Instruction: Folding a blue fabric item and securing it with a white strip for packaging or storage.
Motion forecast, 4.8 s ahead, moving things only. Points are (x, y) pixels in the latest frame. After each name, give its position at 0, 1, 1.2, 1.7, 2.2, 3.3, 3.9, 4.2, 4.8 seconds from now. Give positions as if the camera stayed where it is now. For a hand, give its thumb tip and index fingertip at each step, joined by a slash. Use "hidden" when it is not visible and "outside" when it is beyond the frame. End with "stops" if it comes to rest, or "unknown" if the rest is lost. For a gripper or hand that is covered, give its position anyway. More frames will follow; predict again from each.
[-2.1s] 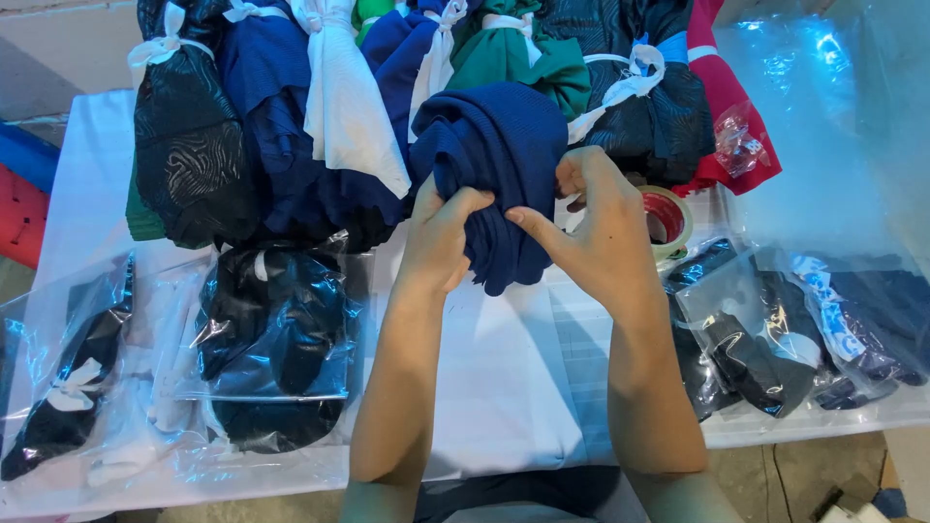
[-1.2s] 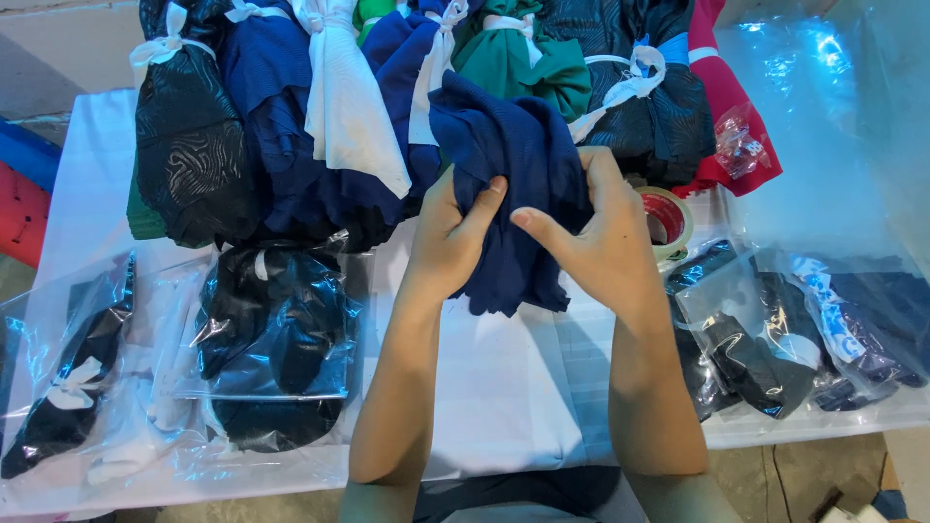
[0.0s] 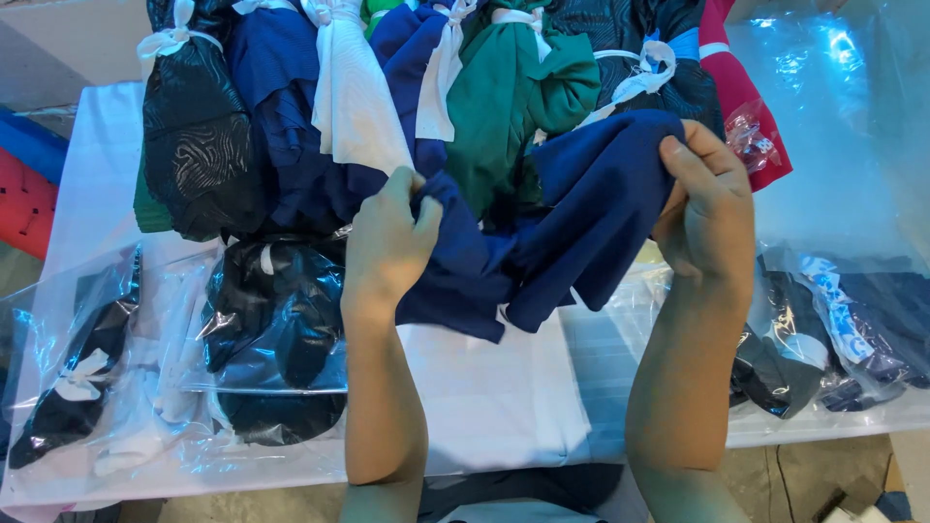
navy blue fabric pieces: (453, 269) (452, 319) (452, 319) (452, 319) (452, 319) (447, 311) (459, 301) (464, 302) (475, 307)
navy blue fabric pieces: (596, 211) (521, 242) (539, 221) (544, 314) (519, 317) (555, 288) (573, 285) (579, 286) (585, 286)
left hand: (435, 200)/(438, 204) (496, 186)/(485, 210) (500, 256)/(473, 206) (476, 274)/(465, 254) (480, 225)/(476, 207) (510, 254)/(521, 246) (501, 229)/(503, 217) (499, 228)/(478, 204) (525, 240)/(478, 194)
right hand: (664, 138)/(652, 130) (561, 223)/(573, 239) (614, 178)/(607, 190) (623, 200)/(619, 196) (567, 223)/(570, 190) (541, 172)/(537, 179) (494, 252)/(520, 264) (532, 222)/(539, 259) (528, 223)/(535, 261)

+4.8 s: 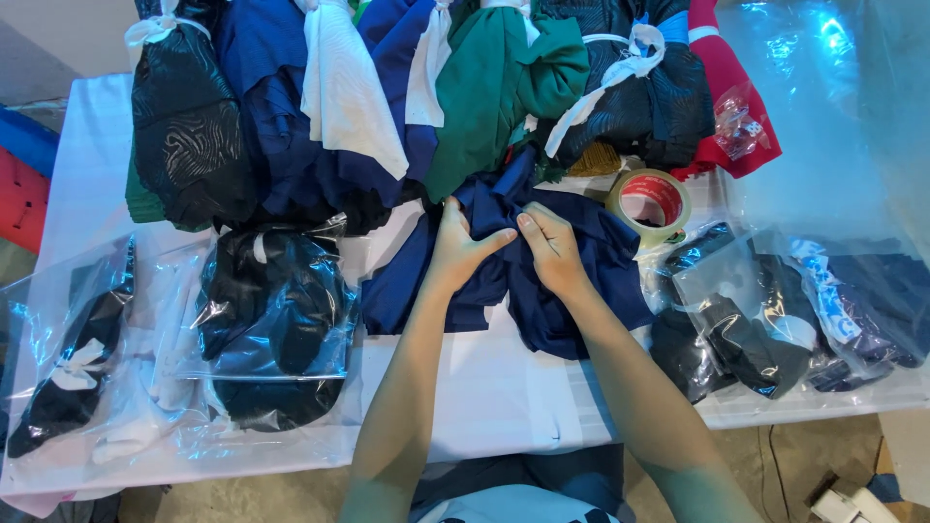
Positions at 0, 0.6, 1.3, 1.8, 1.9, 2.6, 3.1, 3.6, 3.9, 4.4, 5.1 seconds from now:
navy blue fabric pieces: (578, 269) (572, 271) (530, 266) (537, 274) (542, 271) (552, 268) (542, 266) (546, 270) (569, 266) stops
left hand: (519, 224)/(473, 179) (501, 216)/(476, 182) (458, 230)/(460, 207) (470, 226)/(472, 205) (480, 225)/(475, 202) (483, 212)/(480, 187) (479, 217)/(477, 199) (470, 206)/(481, 183) (491, 219)/(492, 192) (490, 208)/(493, 192) (476, 205)/(479, 203)
right hand: (521, 207)/(529, 245) (514, 217)/(520, 245) (569, 211)/(569, 204) (525, 219)/(523, 218) (511, 223)/(516, 233) (506, 225)/(521, 256) (565, 220)/(566, 199) (538, 208)/(530, 209) (497, 229)/(506, 225) (533, 212)/(530, 219) (533, 209)/(537, 212)

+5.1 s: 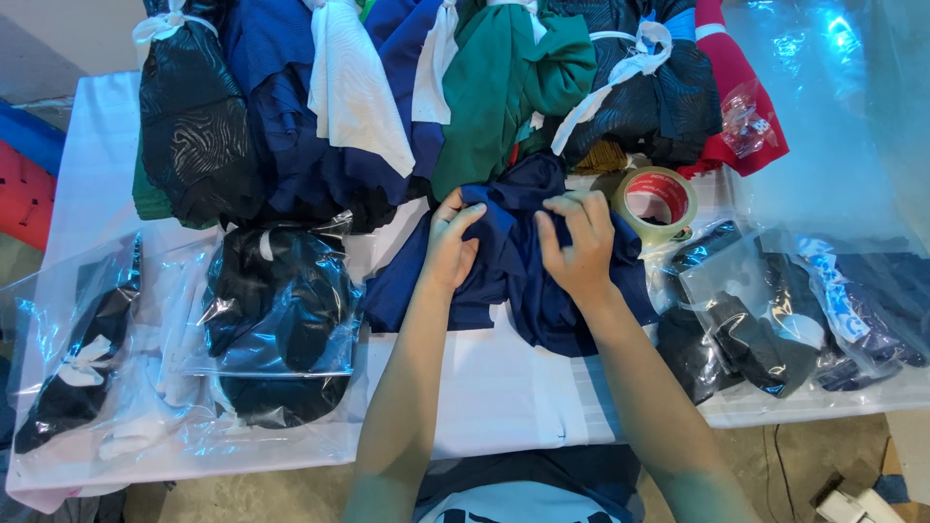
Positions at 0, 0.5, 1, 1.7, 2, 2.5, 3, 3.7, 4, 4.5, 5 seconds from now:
navy blue fabric pieces: (468, 288) (473, 288) (456, 279) (462, 270) (470, 280) (476, 266) (578, 226) (566, 223) (531, 249) (533, 269) (536, 287)
navy blue fabric pieces: (570, 264) (584, 265) (566, 262) (583, 310) stops
left hand: (481, 203)/(484, 201) (491, 204)/(489, 225) (456, 209)/(440, 211) (465, 212)/(463, 211) (506, 234)/(513, 204) (496, 239)/(489, 236) (481, 224)/(481, 215) (518, 220)/(503, 217) (461, 250)/(439, 249) (462, 180)/(468, 189) (499, 167)/(499, 171)
right hand: (539, 206)/(542, 208) (535, 219)/(527, 224) (573, 202)/(567, 199) (543, 210)/(549, 187) (501, 240)/(493, 199) (517, 227)/(546, 244) (634, 144)/(642, 158) (640, 163)/(636, 166) (644, 202)/(650, 214) (608, 178)/(610, 158) (479, 235)/(505, 224)

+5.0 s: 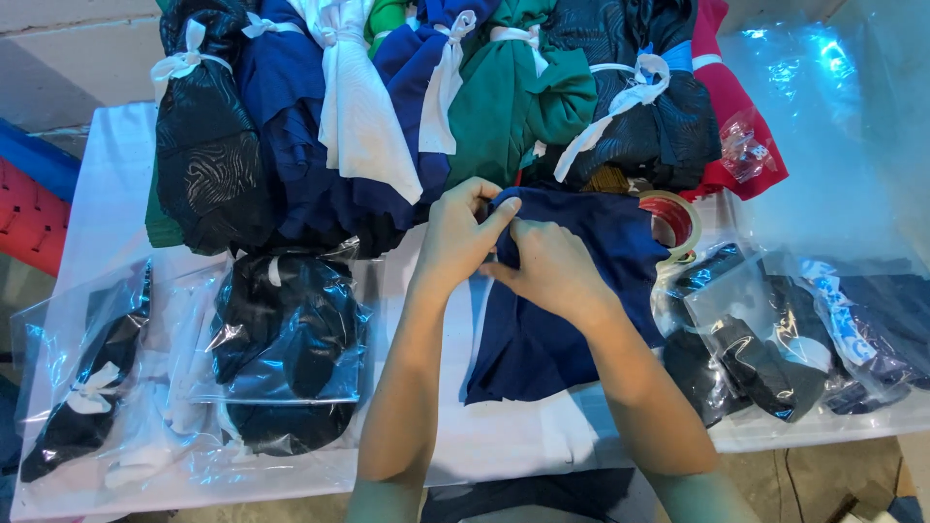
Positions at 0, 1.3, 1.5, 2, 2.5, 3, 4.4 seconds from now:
navy blue fabric pieces: (545, 317) (508, 265) (489, 289) (463, 306) (458, 310) (459, 308) (483, 312)
left hand: (507, 200)/(506, 203) (416, 178)/(412, 220) (431, 204)/(412, 201) (551, 264)/(534, 271) (564, 277)/(540, 288) (543, 264)/(540, 282) (430, 269)/(431, 261)
right hand: (487, 265)/(512, 253) (560, 256)/(561, 274) (539, 250)/(542, 253) (549, 235)/(547, 255) (569, 220)/(553, 242) (562, 248)/(548, 235) (549, 273)/(540, 242)

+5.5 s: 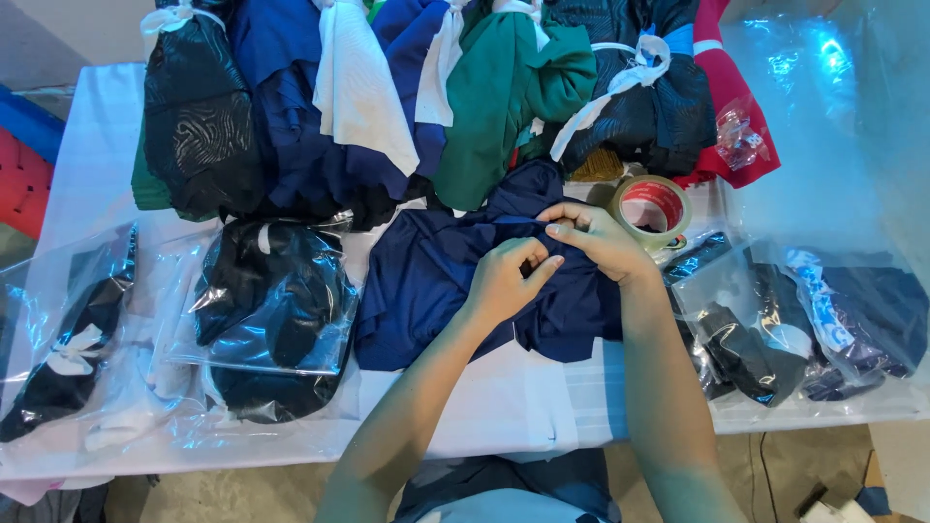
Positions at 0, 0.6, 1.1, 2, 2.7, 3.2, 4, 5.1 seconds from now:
navy blue fabric pieces: (450, 283) (453, 283) (454, 284) (439, 284) (446, 286) (472, 290) (465, 295) (446, 288)
left hand: (558, 257)/(544, 268) (551, 245)/(527, 265) (523, 241)/(523, 262) (543, 251)/(532, 246) (528, 242)/(532, 249) (475, 225)/(472, 236) (524, 242)/(510, 238) (428, 227)/(420, 211)
right hand: (545, 226)/(536, 219) (563, 218)/(547, 216) (559, 231)/(548, 218) (561, 217)/(547, 209) (553, 232)/(541, 213) (552, 233)/(542, 211) (549, 230)/(545, 222) (556, 216)/(531, 222)

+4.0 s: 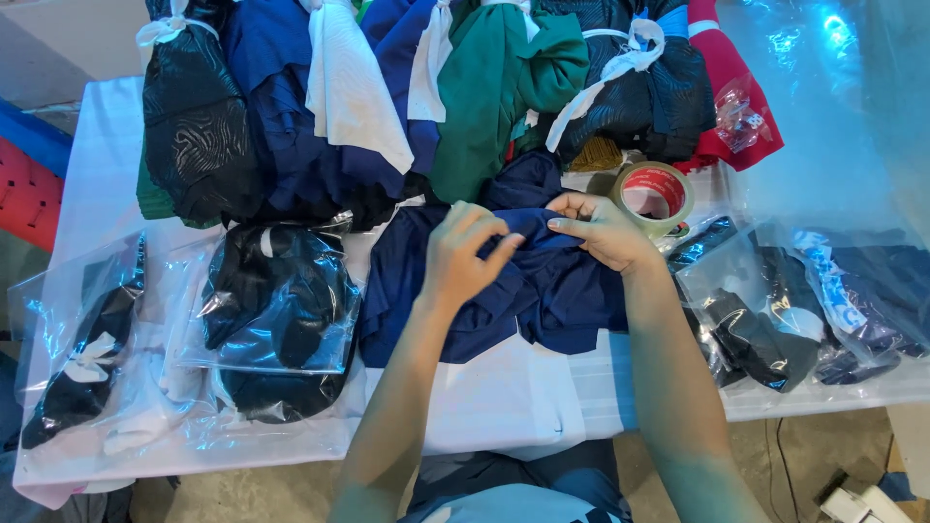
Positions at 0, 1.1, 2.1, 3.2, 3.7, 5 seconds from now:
navy blue fabric pieces: (465, 291) (446, 285) (477, 278) (558, 183) (508, 254) (462, 287)
left hand: (520, 236)/(507, 232) (425, 224)/(417, 209) (456, 192)/(446, 223) (393, 159)/(399, 162) (316, 198)/(342, 197) (400, 163)/(407, 169)
right hand: (547, 222)/(543, 215) (553, 208)/(529, 215) (553, 191)/(542, 195) (751, 135)/(738, 118) (697, 203)/(702, 225) (507, 209)/(498, 188)

